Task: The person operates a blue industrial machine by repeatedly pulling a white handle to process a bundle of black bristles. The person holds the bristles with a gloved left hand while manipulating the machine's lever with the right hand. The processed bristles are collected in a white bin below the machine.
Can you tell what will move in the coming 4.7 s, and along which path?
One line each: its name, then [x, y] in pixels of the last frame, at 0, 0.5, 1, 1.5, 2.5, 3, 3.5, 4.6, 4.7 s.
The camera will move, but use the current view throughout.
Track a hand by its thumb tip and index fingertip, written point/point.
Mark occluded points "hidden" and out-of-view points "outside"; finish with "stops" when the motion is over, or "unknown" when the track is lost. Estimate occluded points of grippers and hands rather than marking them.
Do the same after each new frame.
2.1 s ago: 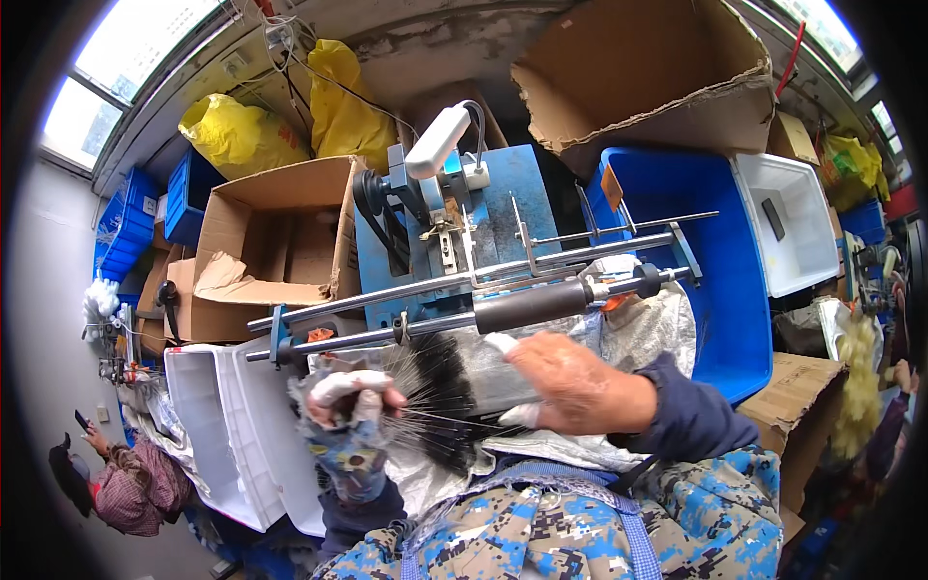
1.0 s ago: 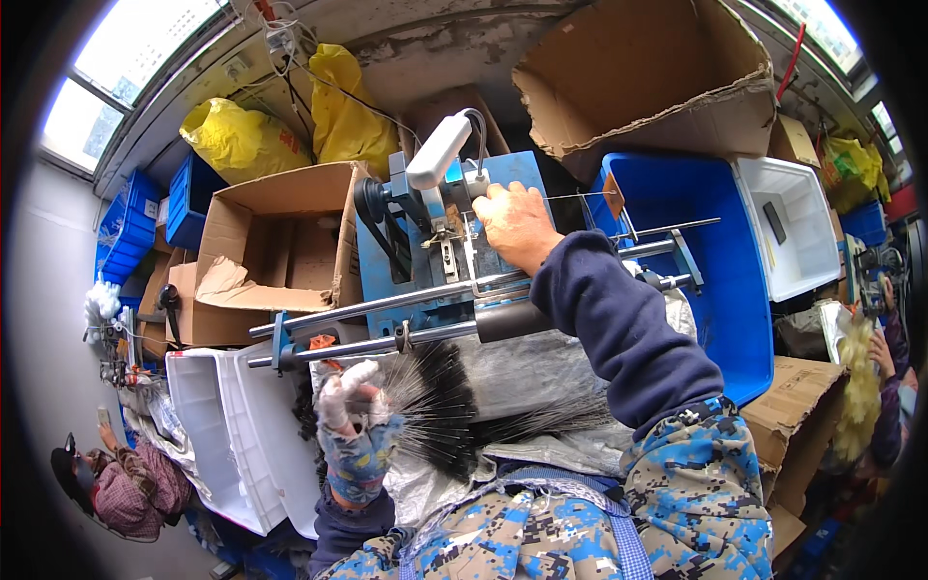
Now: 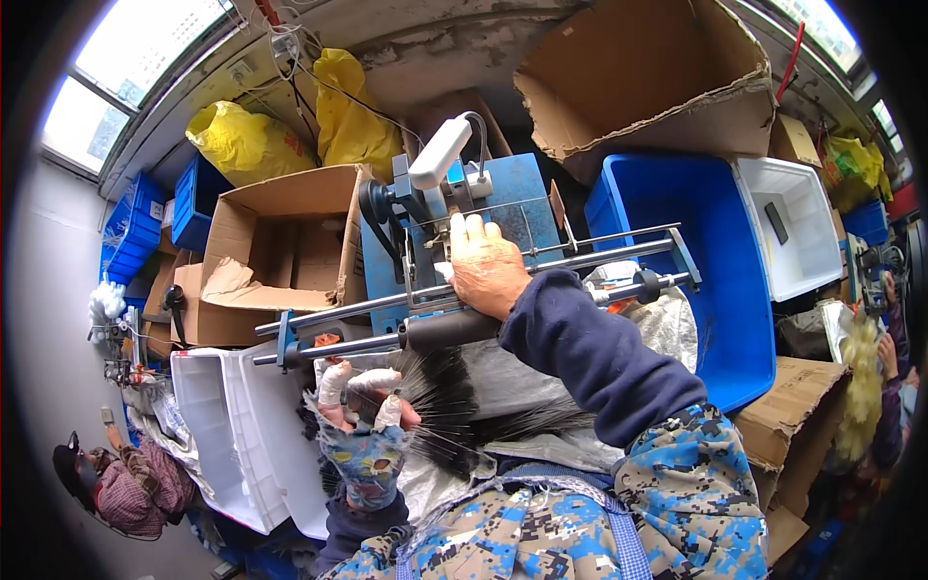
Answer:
sliding metal carriage with gray grip: [458, 328] [533, 313] stops
thin wire brush with black bristles: [439, 436] [438, 431] [476, 411] [558, 199] [554, 203] [555, 201] [550, 197] [527, 202] [527, 201]
thin wire brush with black bristles: hidden hidden hidden hidden hidden [424, 414] [433, 433] [434, 394] [435, 397]
left hand: [395, 402]/[339, 360] [388, 388]/[362, 356] [458, 407]/[446, 386] [437, 387]/[439, 351] [415, 415]/[412, 383] [386, 406]/[366, 374] [385, 399]/[362, 368] [368, 388]/[351, 357] [372, 387]/[355, 356]
right hand: [443, 268]/[460, 218] [554, 209]/[550, 195] [470, 446]/[454, 405] [500, 216]/[499, 213] [498, 218]/[493, 212] [501, 218]/[496, 214] [498, 219]/[502, 196] [544, 217]/[545, 193] [545, 211]/[543, 194]

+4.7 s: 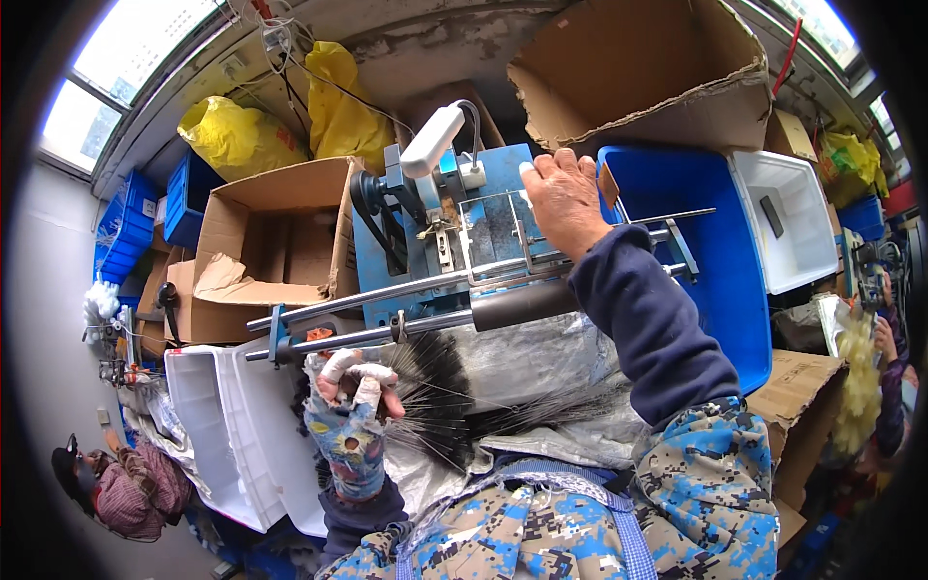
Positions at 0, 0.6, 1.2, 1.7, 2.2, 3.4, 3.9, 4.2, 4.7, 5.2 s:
thin wire brush with black bristles: [428, 390] [460, 393] [548, 191] [545, 188] [527, 191] [545, 237] hidden hidden hidden hidden
thin wire brush with black bristles: hidden hidden hidden [437, 389] [443, 394] [425, 440] [505, 335] [555, 187] [547, 191] [546, 190]
left hand: [363, 381]/[346, 350] [438, 414]/[417, 376] [392, 399]/[385, 372] [407, 417]/[412, 385] [415, 424]/[415, 395] [360, 461]/[359, 439] [426, 410]/[424, 376] [435, 395]/[435, 362] [434, 401]/[437, 362] [376, 422]/[343, 385]
right hand: [537, 201]/[535, 184] [466, 392]/[447, 366] [489, 212]/[488, 206] [483, 210]/[483, 208] [508, 246]/[517, 201] [584, 263]/[574, 259] [517, 342]/[503, 332] [493, 208]/[492, 206] [490, 209]/[485, 202] [487, 209]/[482, 206]

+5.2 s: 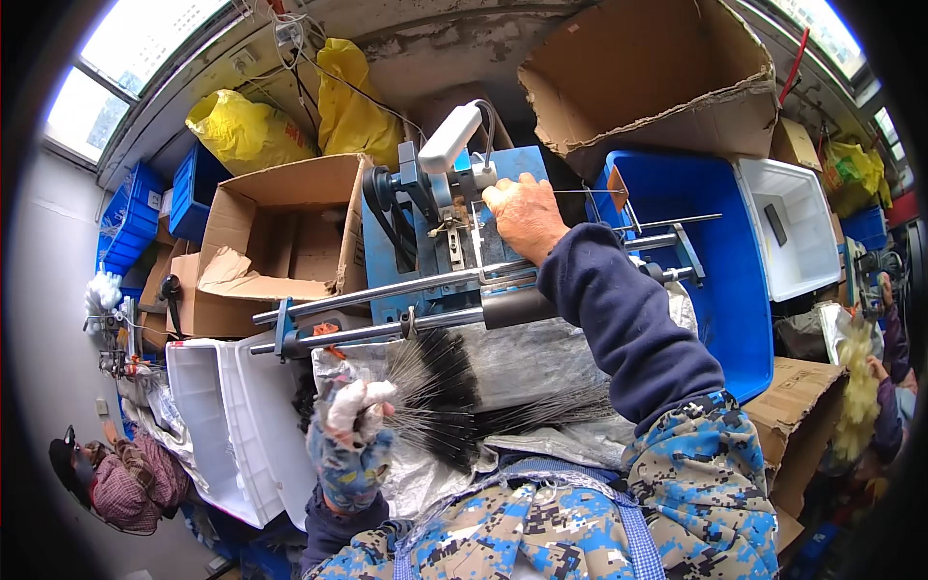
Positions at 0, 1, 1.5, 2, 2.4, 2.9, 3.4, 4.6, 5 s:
sliding metal carriage with gray grip: [536, 304] [536, 304] [509, 307] [531, 305] stops
thin wire brush with black bristles: [558, 191] [545, 189] [532, 191] [532, 191] [545, 222] hidden hidden hidden hidden
thin wire brush with black bristles: [418, 413] [437, 440] [443, 442] [425, 422] [403, 440] [518, 284] [563, 194] stops
left hand: [385, 418]/[353, 379] [394, 409]/[372, 379] [404, 404]/[385, 375] [374, 403]/[353, 374] [328, 405]/[303, 375] [424, 403]/[408, 365] [419, 411]/[417, 378] [404, 403]/[351, 354] [411, 400]/[361, 352]
right hand: [499, 208]/[494, 205] [506, 212]/[510, 191] [490, 245]/[507, 197] [516, 240]/[527, 206] [589, 239]/[585, 239] [517, 288]/[503, 271] [508, 208]/[508, 204] [505, 212]/[505, 205] [499, 208]/[497, 205]

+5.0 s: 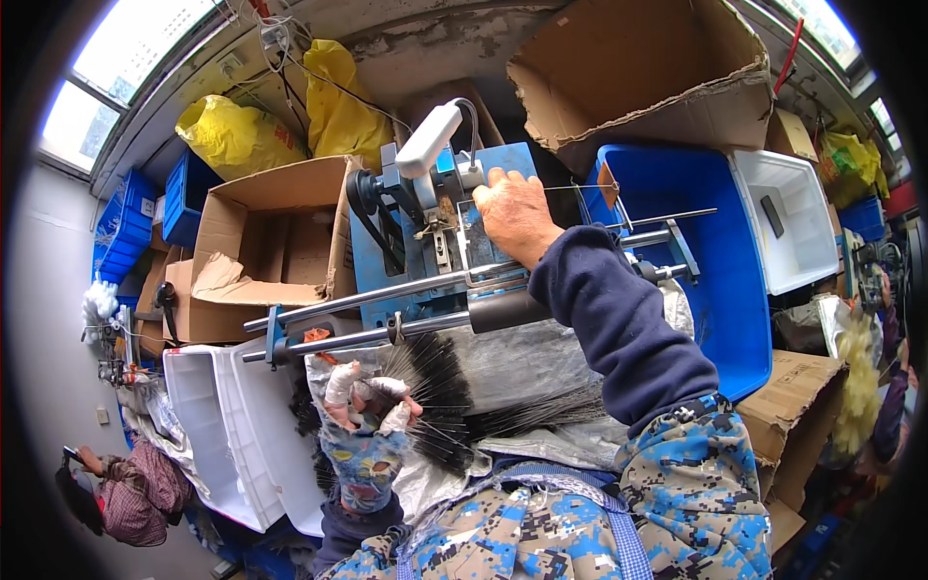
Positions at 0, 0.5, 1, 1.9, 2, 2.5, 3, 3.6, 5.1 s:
sliding metal carriage with gray grip: [523, 307] [523, 307] [523, 307] [518, 308] [501, 311] [520, 306] [522, 308] [522, 308] [485, 314]
thin wire brush with black bristles: [548, 188] [547, 190] [547, 190] [524, 188] [524, 188] [524, 188] hidden hidden hidden
thin wire brush with black bristles: [431, 428] [431, 430] [437, 432] [451, 432] [440, 435] [419, 426] [366, 432] [553, 188] [511, 191]
left hand: [400, 406]/[348, 360] [406, 405]/[355, 360] [414, 405]/[364, 358] [426, 407]/[379, 355] [413, 407]/[363, 358] [386, 405]/[341, 366] [307, 405]/[278, 388] [422, 377]/[421, 338] [389, 402]/[337, 362]
right hand: [487, 208]/[485, 204] [485, 211]/[484, 207] [483, 211]/[483, 207] [496, 245]/[511, 198] [479, 246]/[496, 200] [504, 240]/[513, 201] [582, 307]/[572, 291] [485, 212]/[483, 209] [461, 248]/[480, 200]

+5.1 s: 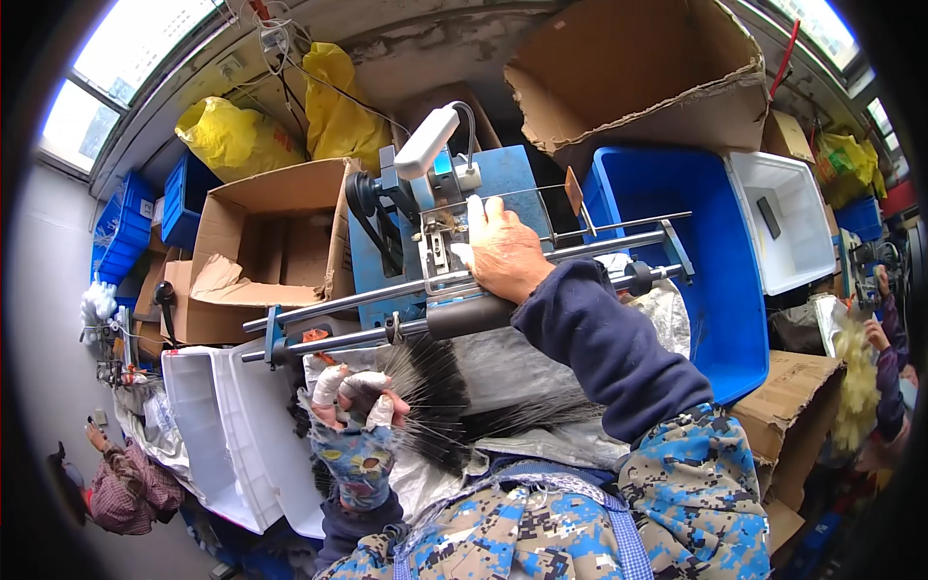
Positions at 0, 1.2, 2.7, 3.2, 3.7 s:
sliding metal carriage with gray grip: [481, 315] [522, 308] stops
thin wire brush with black bristles: [423, 425] [455, 402] [545, 192] [540, 188] [525, 190]
thin wire brush with black bristles: hidden hidden [406, 403] [422, 419] [431, 427]
left hand: [387, 400]/[335, 360] [438, 413]/[417, 394] [364, 395]/[324, 362] [382, 405]/[334, 367] [393, 400]/[350, 360]
right hand: [458, 249]/[477, 202] [461, 416]/[440, 386] [486, 211]/[483, 204] [482, 211]/[478, 209] [501, 245]/[514, 200]

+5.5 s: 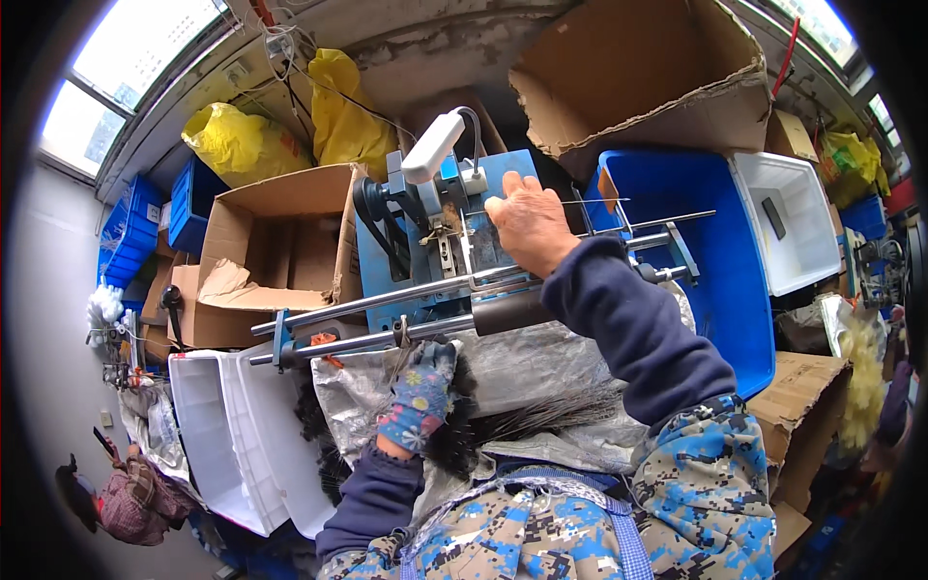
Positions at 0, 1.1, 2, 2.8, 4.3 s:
sliding metal carriage with gray grip: [526, 309] [526, 309] [491, 317] [531, 310] [531, 310]
thin wire brush with black bristles: [566, 202] [554, 190] [523, 195] [535, 206] hidden
thin wire brush with black bristles: hidden [436, 425] [449, 439] [414, 432] [552, 190]
left hand: [444, 384]/[448, 344] [384, 396]/[346, 360] [401, 399]/[370, 362] [347, 396]/[311, 365] [414, 394]/[405, 361]
right hand: [507, 223]/[503, 219] [493, 212]/[491, 210] [473, 255]/[490, 208] [569, 225]/[564, 222] [495, 213]/[492, 210]

